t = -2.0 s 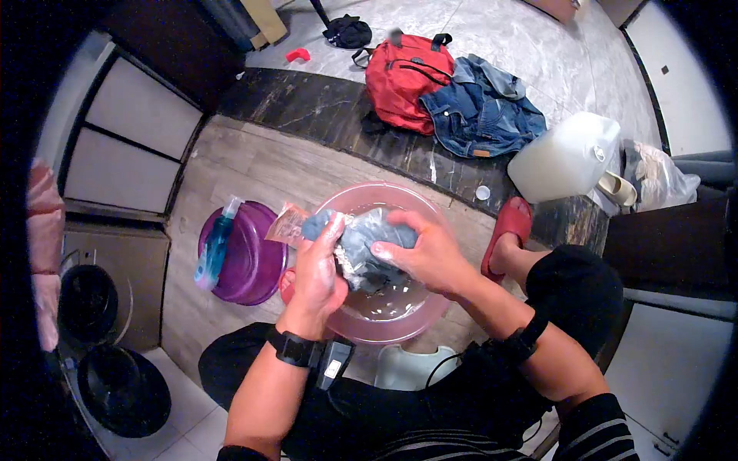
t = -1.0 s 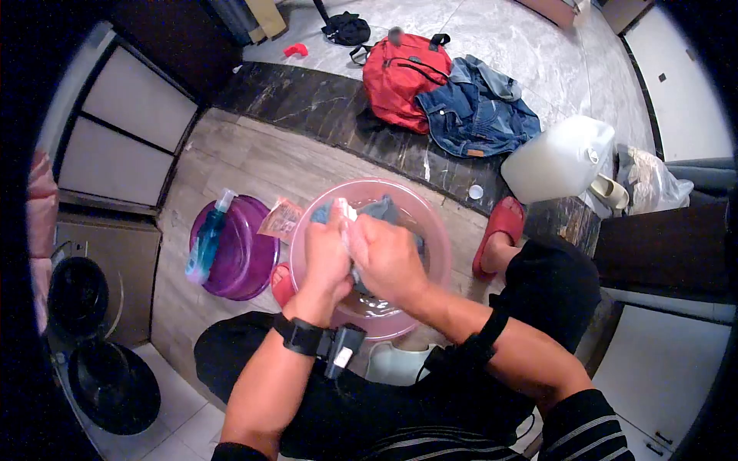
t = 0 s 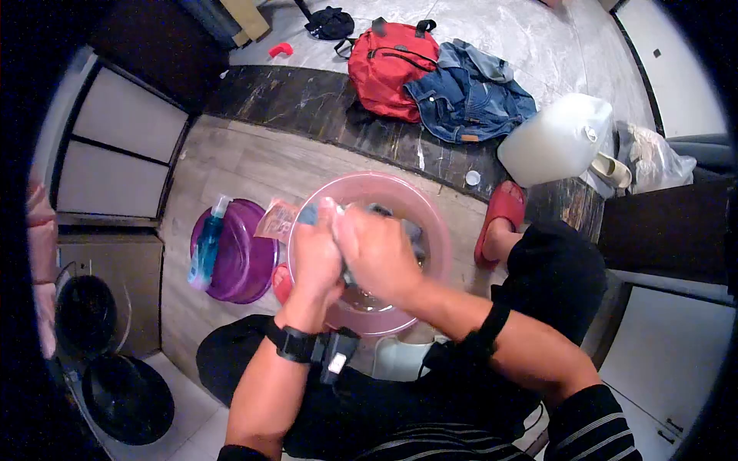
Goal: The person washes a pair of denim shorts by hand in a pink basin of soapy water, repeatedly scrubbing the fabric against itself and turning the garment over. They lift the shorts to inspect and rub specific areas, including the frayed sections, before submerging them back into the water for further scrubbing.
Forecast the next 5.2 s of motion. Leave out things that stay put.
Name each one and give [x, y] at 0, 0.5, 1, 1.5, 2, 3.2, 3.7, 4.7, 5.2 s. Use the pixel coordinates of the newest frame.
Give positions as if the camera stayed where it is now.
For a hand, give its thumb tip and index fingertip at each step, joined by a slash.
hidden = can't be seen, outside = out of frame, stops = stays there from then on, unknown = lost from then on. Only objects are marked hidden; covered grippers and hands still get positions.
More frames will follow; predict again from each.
light blue denim shorts: [355, 234] [355, 247] [362, 249] [362, 248] [358, 249] [348, 246] [356, 249] [360, 252] [353, 241]
left hand: [330, 202]/[351, 222] [339, 208]/[360, 219] [344, 207]/[368, 216] [344, 209]/[365, 221] [337, 210]/[363, 219] [335, 206]/[355, 215] [346, 206]/[359, 203] [344, 210]/[367, 229] [339, 209]/[363, 225]
right hand: [338, 225]/[348, 230] [344, 227]/[355, 227] [353, 210]/[363, 221] [346, 213]/[358, 220] [348, 213]/[354, 211] [343, 224]/[350, 226] [349, 200]/[358, 215] [349, 213]/[354, 216] [345, 227]/[354, 236]

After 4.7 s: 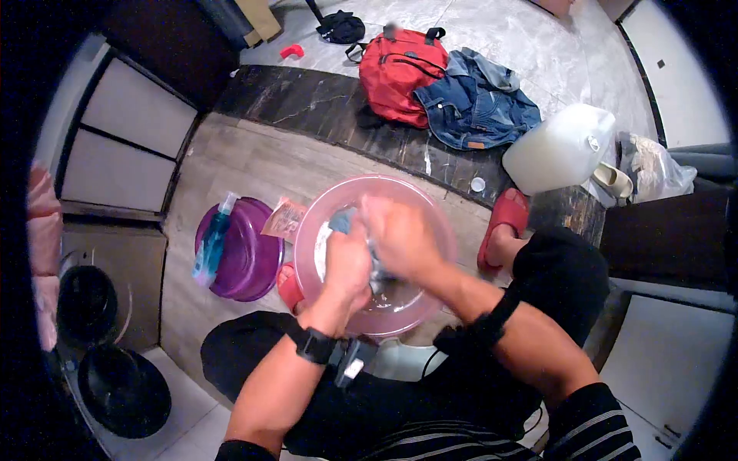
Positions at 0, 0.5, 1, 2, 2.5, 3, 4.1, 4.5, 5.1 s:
light blue denim shorts: [371, 250] [365, 239] [364, 237] [359, 226] [348, 225] [371, 221] [360, 224] [372, 231] [361, 218]
left hand: [357, 210]/[378, 228] [351, 208]/[374, 225] [349, 204]/[370, 216] [308, 197]/[338, 191] [322, 231]/[328, 208] [343, 255]/[358, 229] [331, 195]/[357, 201] [351, 195]/[372, 204] [342, 185]/[358, 203]
right hand: [363, 212]/[367, 215] [358, 225]/[365, 235] [354, 231]/[361, 234] [377, 200]/[371, 200] [378, 244]/[370, 239] [407, 187]/[391, 180] [352, 231]/[369, 223] [377, 188]/[389, 185] [364, 215]/[373, 210]

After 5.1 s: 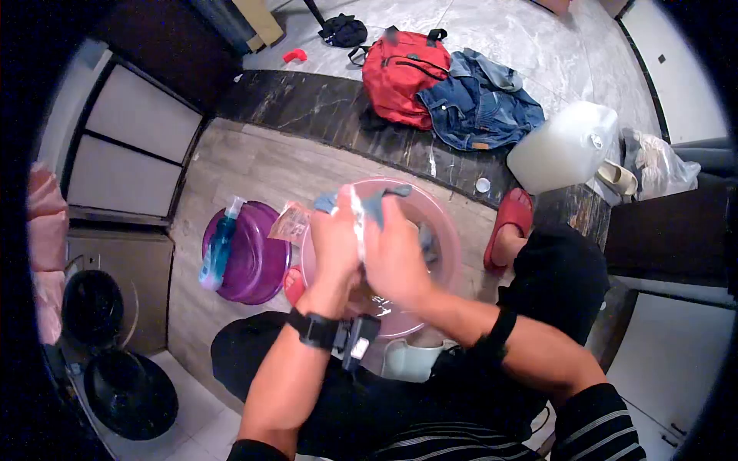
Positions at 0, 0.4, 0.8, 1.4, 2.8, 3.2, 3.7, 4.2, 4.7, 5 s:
light blue denim shorts: [368, 221] [381, 237] [368, 220] [380, 237] [368, 242] [375, 227] stops
left hand: [348, 189]/[365, 206] [355, 198]/[380, 211] [350, 186]/[365, 200] [337, 207]/[350, 199] [341, 209]/[357, 209] [349, 202]/[370, 215] [350, 200]/[374, 217] [354, 202]/[373, 214] [354, 199]/[375, 225] [351, 204]/[376, 218]
right hand: [371, 218]/[379, 213] [384, 189]/[391, 184] [365, 234]/[371, 223] [419, 178]/[411, 185] [381, 219]/[387, 227] [365, 226]/[378, 224] [365, 228]/[377, 224] [367, 232]/[377, 229] [372, 222]/[383, 220] [366, 229]/[376, 226]

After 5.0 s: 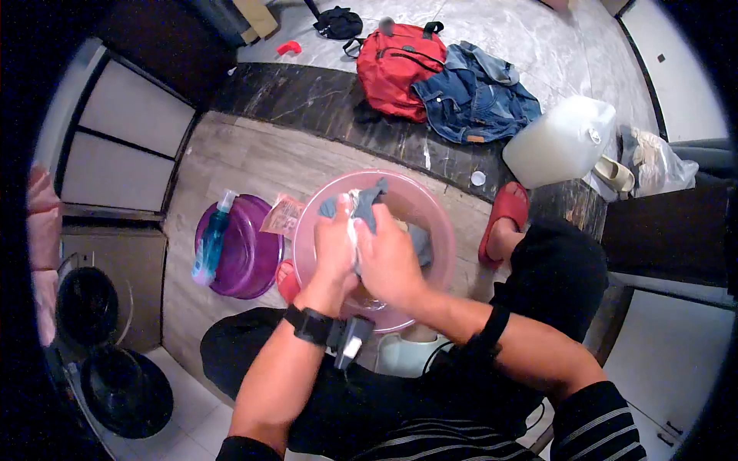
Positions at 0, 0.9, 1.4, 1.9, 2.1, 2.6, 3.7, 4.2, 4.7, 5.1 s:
light blue denim shorts: [363, 219] [374, 239] [369, 226] [375, 232] [371, 229] [366, 245] [375, 245] [372, 242] [368, 237] [376, 239]
left hand: [342, 196]/[368, 211] [359, 204]/[379, 221] [312, 206]/[326, 191] [366, 232]/[365, 208] [351, 233]/[351, 204] [355, 244]/[363, 218] [357, 245]/[367, 220] [350, 223]/[360, 216] [350, 207]/[370, 219] [357, 205]/[379, 228]
right hand: [357, 222]/[367, 219] [374, 195]/[383, 190] [407, 179]/[394, 184] [408, 181]/[394, 187] [399, 194]/[399, 189] [364, 232]/[371, 219] [384, 198]/[379, 208] [385, 207]/[383, 211] [360, 226]/[363, 237] [369, 195]/[378, 215]

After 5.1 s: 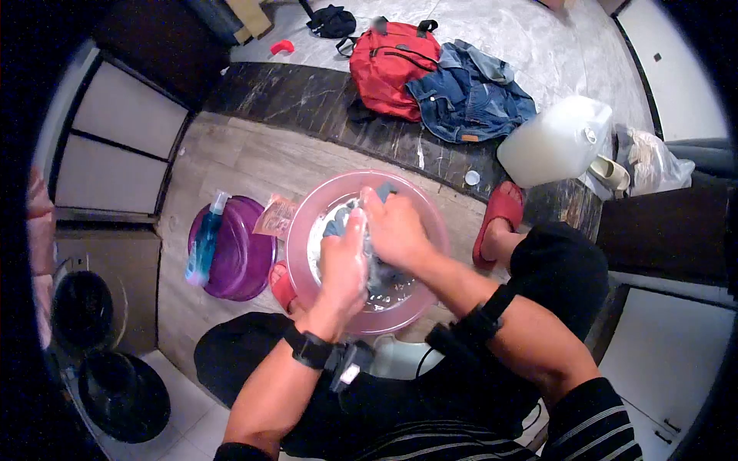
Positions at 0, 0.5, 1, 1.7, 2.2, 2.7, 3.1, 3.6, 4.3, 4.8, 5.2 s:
light blue denim shorts: [369, 242] [368, 244] [361, 246] [368, 241] [358, 229] [351, 232] [361, 241] [367, 247] [370, 249] [373, 268] [373, 276]
left hand: [350, 208]/[372, 230] [352, 219]/[373, 234] [345, 212]/[364, 214] [355, 211]/[372, 211] [321, 214]/[321, 193] [325, 198]/[348, 197] [343, 198]/[358, 212] [351, 202]/[369, 224] [357, 210]/[376, 220] [337, 235]/[355, 233] [317, 257]/[335, 244]
right hand: [362, 197]/[372, 217] [361, 198]/[371, 220] [345, 225]/[369, 231] [370, 185]/[377, 211] [384, 190]/[375, 195] [342, 258]/[354, 261] [352, 207]/[367, 225] [360, 199]/[369, 218] [368, 202]/[371, 209] [377, 234]/[394, 239] [394, 239]/[402, 237]

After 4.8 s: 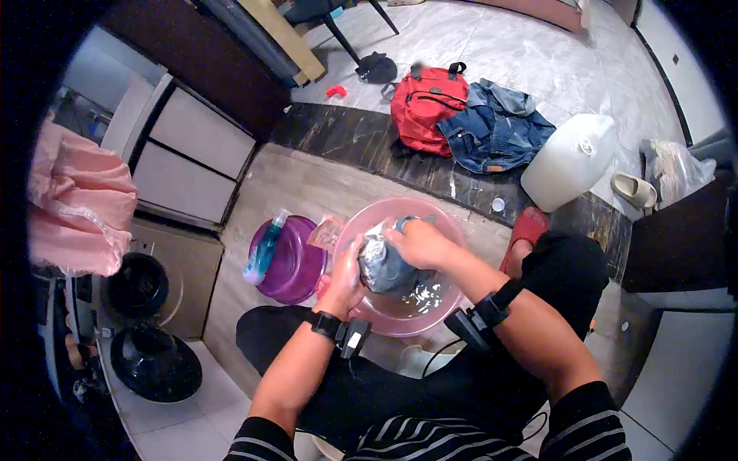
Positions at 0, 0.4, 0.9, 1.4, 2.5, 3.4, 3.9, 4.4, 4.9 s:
light blue denim shorts: [385, 262] [385, 269] [358, 243] [368, 240] [386, 256] [394, 254] [401, 262] [407, 271] [403, 271]
left hand: [360, 235]/[375, 237] [344, 249]/[360, 244] [324, 237]/[343, 218] [335, 227]/[351, 221] [368, 232]/[384, 235] [391, 266]/[373, 235] [400, 276]/[389, 253] [395, 283]/[396, 286] [400, 283]/[391, 279]
right hand: [385, 232]/[404, 242] [399, 239]/[411, 241] [371, 226]/[372, 240] [390, 218]/[391, 214] [376, 212]/[388, 228] [398, 270]/[403, 236] [409, 270]/[415, 250] [417, 270]/[421, 267] [414, 274]/[417, 262]

